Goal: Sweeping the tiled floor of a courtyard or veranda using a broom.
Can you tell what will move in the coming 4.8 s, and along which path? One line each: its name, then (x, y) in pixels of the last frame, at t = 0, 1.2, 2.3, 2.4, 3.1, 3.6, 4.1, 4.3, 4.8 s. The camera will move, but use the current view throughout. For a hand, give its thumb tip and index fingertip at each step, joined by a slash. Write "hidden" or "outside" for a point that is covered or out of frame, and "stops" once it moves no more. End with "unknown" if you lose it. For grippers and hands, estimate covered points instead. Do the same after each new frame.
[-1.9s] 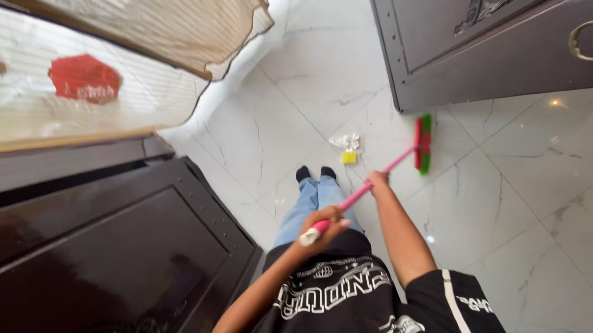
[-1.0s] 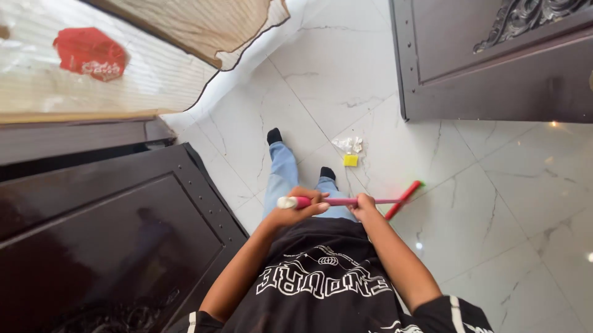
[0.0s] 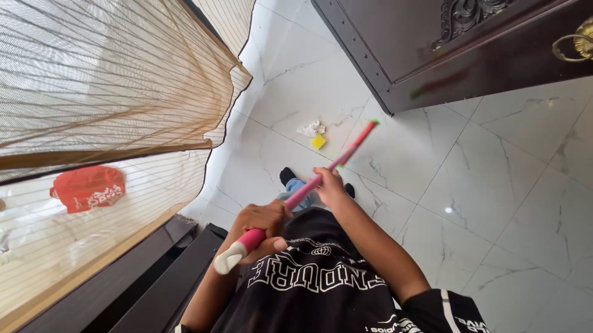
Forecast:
pink broom with green bristles: (310, 186) (272, 178) (274, 202) (291, 216) (358, 262) (291, 250) (248, 224) (272, 208) (293, 169)
left hand: (286, 238)/(261, 238) (196, 234)/(199, 247) (216, 315)/(187, 314) outside/(219, 322) outside/(342, 327) (275, 323)/(254, 328) (187, 327)/(163, 323) (211, 275)/(194, 275) (259, 196)/(246, 213)
right hand: (317, 169)/(322, 166) (290, 165)/(293, 160) (277, 178)/(282, 178) (300, 189)/(304, 189) (359, 237)/(359, 237) (301, 216)/(301, 214) (273, 186)/(275, 185) (304, 176)/(304, 176) (303, 157)/(303, 155)

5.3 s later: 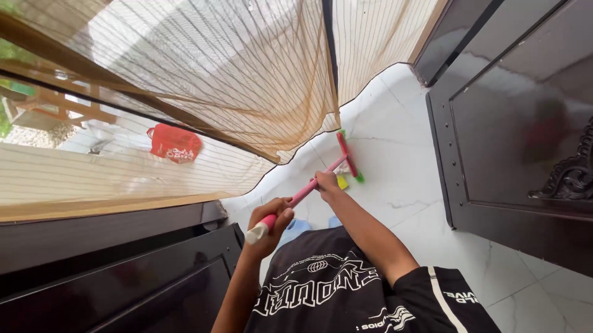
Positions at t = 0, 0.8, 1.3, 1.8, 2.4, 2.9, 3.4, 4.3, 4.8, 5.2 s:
pink broom with green bristles: (309, 188) (369, 233) (299, 190) (253, 143) (344, 140) (376, 95) (339, 117) (315, 132) (335, 157) (295, 181)
yellow sponge: (342, 182) (341, 178) (341, 178) (309, 136) (318, 142) stops
crumpled white paper: (342, 169) (339, 163) (339, 163) (313, 127) (323, 132) stops
left hand: (295, 210)/(280, 222) (355, 230)/(344, 230) (260, 178)/(246, 176) (204, 135)/(192, 135) (297, 138)/(284, 132) (364, 88)/(352, 91) (328, 125)/(315, 128) (308, 130)/(294, 131) (284, 160)/(270, 152) (247, 186)/(232, 177)
right hand: (316, 175)/(315, 175) (378, 235)/(378, 235) (320, 195)/(323, 194) (279, 145)/(282, 146) (363, 147)/(370, 148) (380, 102)/(385, 103) (331, 134)/(346, 127) (309, 145)/(323, 143) (349, 167)/(358, 168) (312, 185)/(314, 186)

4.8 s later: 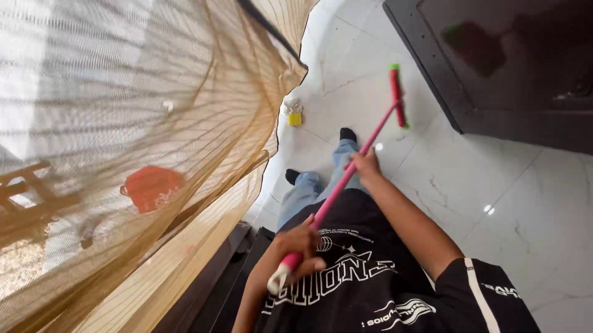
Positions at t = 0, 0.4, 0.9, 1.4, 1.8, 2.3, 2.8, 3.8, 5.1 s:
pink broom with green bristles: (347, 176) (312, 205) (299, 243) (352, 234) (310, 231) (375, 257) (411, 227) (422, 187) outside
yellow sponge: (295, 119) (295, 119) (288, 178) (287, 120) stops
left hand: (325, 267)/(303, 261) (292, 290)/(271, 288) outside (334, 297)/(317, 299) outside outside outside (465, 255)/(452, 267) (405, 322)/(401, 318)
right hand: (352, 154)/(362, 149) (320, 178)/(321, 176) (300, 198)/(303, 193) (360, 203)/(362, 200) (299, 190)/(299, 189) (354, 205)/(354, 202) (405, 186)/(405, 183) (403, 167)/(405, 167) outside

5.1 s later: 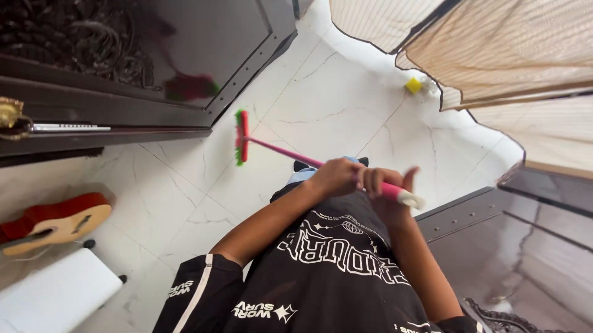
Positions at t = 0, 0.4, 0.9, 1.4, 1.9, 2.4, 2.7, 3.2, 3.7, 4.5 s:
pink broom with green bristles: (315, 164) (263, 145) (340, 103) (442, 93) (375, 85) (403, 68) (347, 77) (344, 62) (412, 67) (450, 73)
left hand: (360, 182)/(364, 178) (282, 142)/(274, 144) (363, 109)/(361, 113) (451, 118)/(449, 118) (381, 96)/(379, 97) (415, 105)/(408, 97) (371, 107)/(362, 107) (363, 73)/(354, 83) (426, 100)/(427, 100) (461, 112)/(456, 109)
right hand: (420, 166)/(376, 196) (314, 118)/(305, 147) (439, 89)/(424, 111) outside (457, 72)/(460, 90) outside/(571, 53) (513, 31)/(474, 36) (458, 1)/(445, 21) (579, 96)/(554, 108) outside/(591, 141)

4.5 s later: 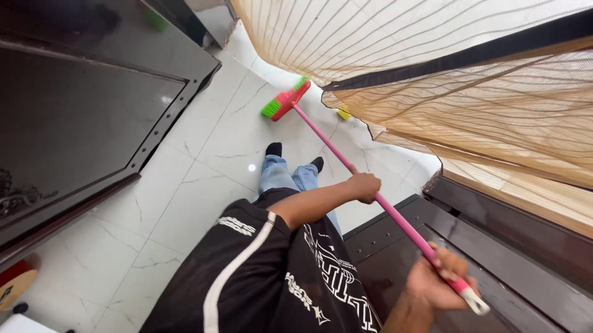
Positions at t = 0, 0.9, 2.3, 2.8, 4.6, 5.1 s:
pink broom with green bristles: (357, 174) (377, 166) (383, 238) (398, 279) hidden hidden
beige mesh curtain panel: (482, 106) (482, 106) (526, 129) (491, 122) hidden hidden
beige mesh curtain panel: (528, 190) (528, 190) (528, 190) (528, 190) outside (322, 12)
left hand: (372, 198)/(368, 193) (381, 173)/(380, 168) (399, 161)/(401, 148) (438, 205)/(449, 205) (317, 89)/(327, 80) (308, 63)/(315, 56)
right hand: (473, 283)/(450, 282) (482, 249)/(444, 254) outside outside/(431, 293) unknown

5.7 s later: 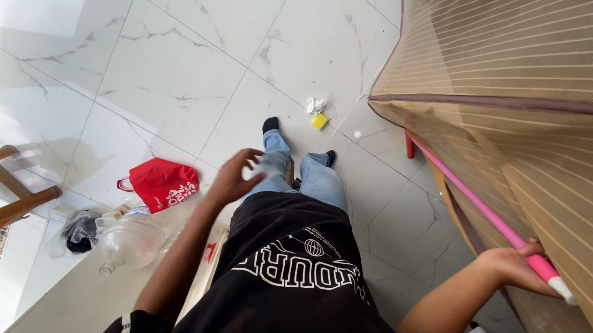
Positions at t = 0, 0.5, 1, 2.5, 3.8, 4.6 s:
pink broom with green bristles: (477, 203) (415, 196) (377, 188) (277, 197) (185, 174) (219, 150)
yellow sponge: (319, 121) (319, 121) (319, 121) (319, 121) (256, 111) (256, 94)
crumpled white paper: (316, 105) (316, 105) (316, 105) (316, 105) (267, 93) (272, 74)
beige mesh curtain panel: (519, 166) (482, 138) (460, 149) (416, 203) (298, 209) (298, 209)
left hand: (267, 179)/(263, 157) (414, 262)/(427, 244) (374, 243)/(369, 233) (242, 241)/(228, 242) (90, 225)/(87, 230) (142, 186)/(134, 196)
right hand: (574, 288)/(560, 256) (468, 229)/(488, 219) (389, 181)/(391, 177) (296, 171)/(300, 166) (208, 159)/(217, 139) (241, 138)/(254, 123)

